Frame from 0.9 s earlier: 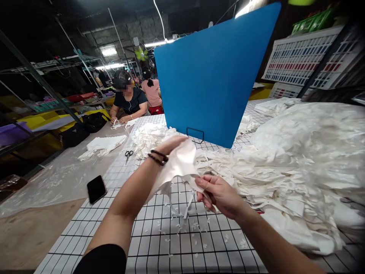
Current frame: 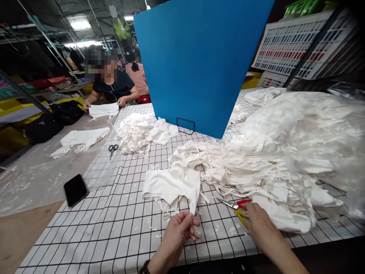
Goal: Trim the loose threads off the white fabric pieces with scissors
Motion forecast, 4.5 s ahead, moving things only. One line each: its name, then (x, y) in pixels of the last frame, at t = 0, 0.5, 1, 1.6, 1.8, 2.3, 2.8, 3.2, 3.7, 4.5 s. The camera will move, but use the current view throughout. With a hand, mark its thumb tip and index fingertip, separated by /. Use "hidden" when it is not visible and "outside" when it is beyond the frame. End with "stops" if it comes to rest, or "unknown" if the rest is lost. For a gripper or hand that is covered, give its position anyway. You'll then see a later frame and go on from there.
red and yellow scissors: (240, 209) (222, 213) (231, 223) (210, 206) (205, 205) (202, 206) (203, 208) (203, 211) (217, 203) (187, 187)
left hand: (194, 213)/(197, 216) (190, 216)/(192, 224) (185, 203)/(188, 211) (187, 199)/(190, 203) (188, 201)/(191, 204) (191, 205)/(194, 208) (191, 206)/(194, 211) (192, 208)/(194, 213) (199, 220)/(204, 224) (162, 208)/(161, 210)
right hand: (246, 219)/(237, 211) (239, 222)/(235, 215) (243, 244)/(236, 235) (213, 231)/(218, 212) (208, 230)/(213, 209) (204, 227)/(214, 212) (206, 223)/(216, 215) (208, 223)/(216, 215) (214, 208)/(220, 210) (199, 190)/(199, 185)

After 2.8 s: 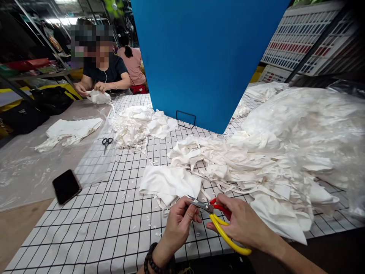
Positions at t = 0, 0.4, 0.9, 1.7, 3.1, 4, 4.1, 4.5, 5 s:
red and yellow scissors: (216, 214) (216, 217) (230, 208) (194, 188) (171, 218) (186, 227) stops
white fabric piece with straps: (171, 183) (170, 184) (171, 187) (169, 189) (168, 196) stops
left hand: (195, 205)/(198, 210) (196, 207)/(198, 212) (203, 219)/(208, 223) (162, 205)/(161, 207) (167, 213)/(175, 215) (174, 210)/(180, 219) stops
right hand: (210, 222)/(220, 214) (212, 222)/(220, 213) (218, 207)/(223, 207) (201, 187)/(202, 182) (176, 209)/(180, 199) (189, 225)/(196, 211) (189, 225)/(197, 211) (190, 222)/(196, 212) (191, 219)/(197, 213)

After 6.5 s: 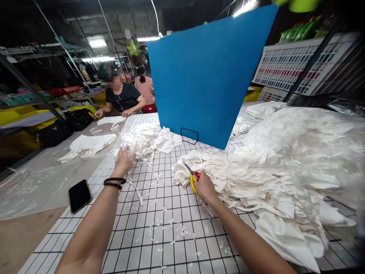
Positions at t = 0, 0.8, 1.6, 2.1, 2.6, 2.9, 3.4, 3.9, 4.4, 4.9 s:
red and yellow scissors: (193, 177) (217, 215) (211, 182) (200, 189) (191, 160) (160, 190) (216, 201) (219, 238) (214, 237) (214, 238)
white fabric piece with straps: (128, 146) (136, 155) stops
white fabric piece with straps: hidden (205, 180) (197, 190) (186, 198) (198, 195) (185, 211) (181, 205) (182, 205) (184, 203) (185, 203)
left hand: (136, 154)/(131, 151) (206, 196)/(207, 199) (182, 213)/(178, 218) (173, 210)/(165, 222) (181, 218)/(187, 223) (183, 216)/(190, 220) (175, 221)/(183, 226) (190, 220)/(196, 225) (192, 225)/(198, 234) (192, 227)/(198, 236)
right hand: (195, 178)/(199, 177) (205, 214)/(212, 211) (211, 185)/(211, 178) (205, 190)/(208, 186) (190, 166)/(194, 159) (171, 193)/(167, 184) (207, 211)/(214, 203) (214, 245)/(219, 233) (209, 243)/(218, 233) (207, 245)/(217, 235)

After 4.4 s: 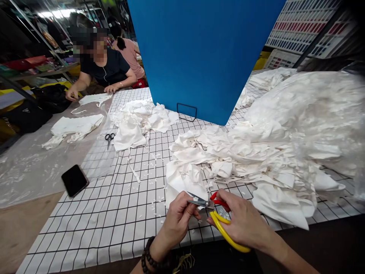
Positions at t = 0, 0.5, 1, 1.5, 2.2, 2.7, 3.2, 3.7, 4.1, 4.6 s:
red and yellow scissors: (216, 212) (216, 213) (216, 215) (215, 215) (184, 164) (175, 207) (174, 178) (200, 187) (211, 186) (212, 199)
white fabric piece with straps: (185, 183) (186, 183) (186, 183) (187, 183) (185, 198) (185, 186) (185, 207) (189, 211) (194, 211) (195, 212)
left hand: (194, 203)/(200, 211) (194, 205)/(200, 213) (194, 206)/(200, 215) (194, 208)/(200, 215) (161, 190)/(167, 199) (176, 185)/(175, 198) (161, 189)/(162, 196) (184, 186)/(189, 192) (190, 187)/(195, 192) (192, 191)/(196, 202)
right hand: (212, 217)/(220, 208) (210, 220)/(220, 210) (212, 217)/(222, 215) (211, 218)/(221, 216) (185, 167)/(183, 162) (179, 206)/(177, 201) (176, 180)/(176, 175) (186, 190)/(195, 181) (198, 191)/(207, 183) (206, 205)/(215, 195)

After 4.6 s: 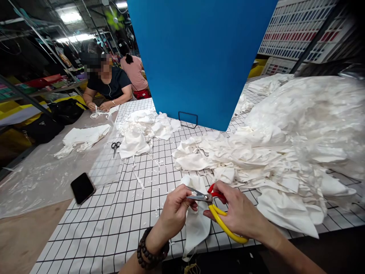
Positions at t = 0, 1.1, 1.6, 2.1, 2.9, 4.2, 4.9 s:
red and yellow scissors: (214, 204) (213, 207) (235, 187) (228, 191) (230, 184) (205, 180) (193, 199)
white fabric piece with straps: (196, 216) (195, 217) (188, 201) (136, 126) (136, 126) hidden hidden
white fabric piece with straps: (191, 160) (191, 160) (191, 160) (191, 160) (184, 178) (169, 183) (166, 188)
left hand: (193, 196)/(197, 207) (192, 197)/(197, 207) (176, 191)/(177, 186) (180, 146)/(176, 145) (187, 190)/(183, 180) (172, 196)/(176, 195) (178, 206)/(184, 206)
right hand: (208, 210)/(216, 200) (208, 209)/(220, 204) (227, 189)/(236, 189) (221, 191)/(229, 192) (226, 185)/(230, 182) (204, 182)/(205, 179) (187, 203)/(191, 195)

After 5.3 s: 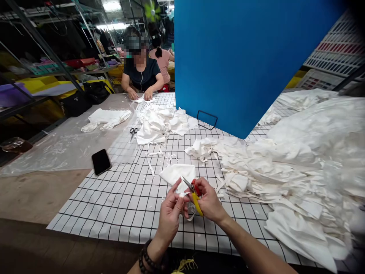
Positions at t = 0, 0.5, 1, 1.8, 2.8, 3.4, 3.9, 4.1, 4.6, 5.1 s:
red and yellow scissors: (194, 194) (211, 206) (209, 207) (210, 209) (194, 190) (189, 182) (189, 170) (193, 195) (198, 190) (195, 189)
white fabric piece with straps: (178, 176) (180, 177) (181, 177) (181, 178) (174, 185) (161, 193) (161, 196) (160, 196) (165, 196) (165, 193)
left hand: (184, 197)/(189, 201) (192, 196)/(194, 203) (194, 198)/(195, 208) (192, 199)/(196, 209) (153, 192)/(156, 196) (134, 184)/(137, 183) (151, 191)/(149, 199) (181, 188)/(191, 195) (189, 195)/(193, 203) (182, 194)/(186, 197)
right hand: (187, 195)/(194, 190) (206, 216)/(214, 203) (202, 215)/(212, 205) (202, 215)/(214, 208) (194, 194)/(195, 187) (188, 189)/(191, 181) (189, 174)/(189, 168) (196, 192)/(194, 188) (191, 194)/(197, 185) (184, 191)/(192, 184)

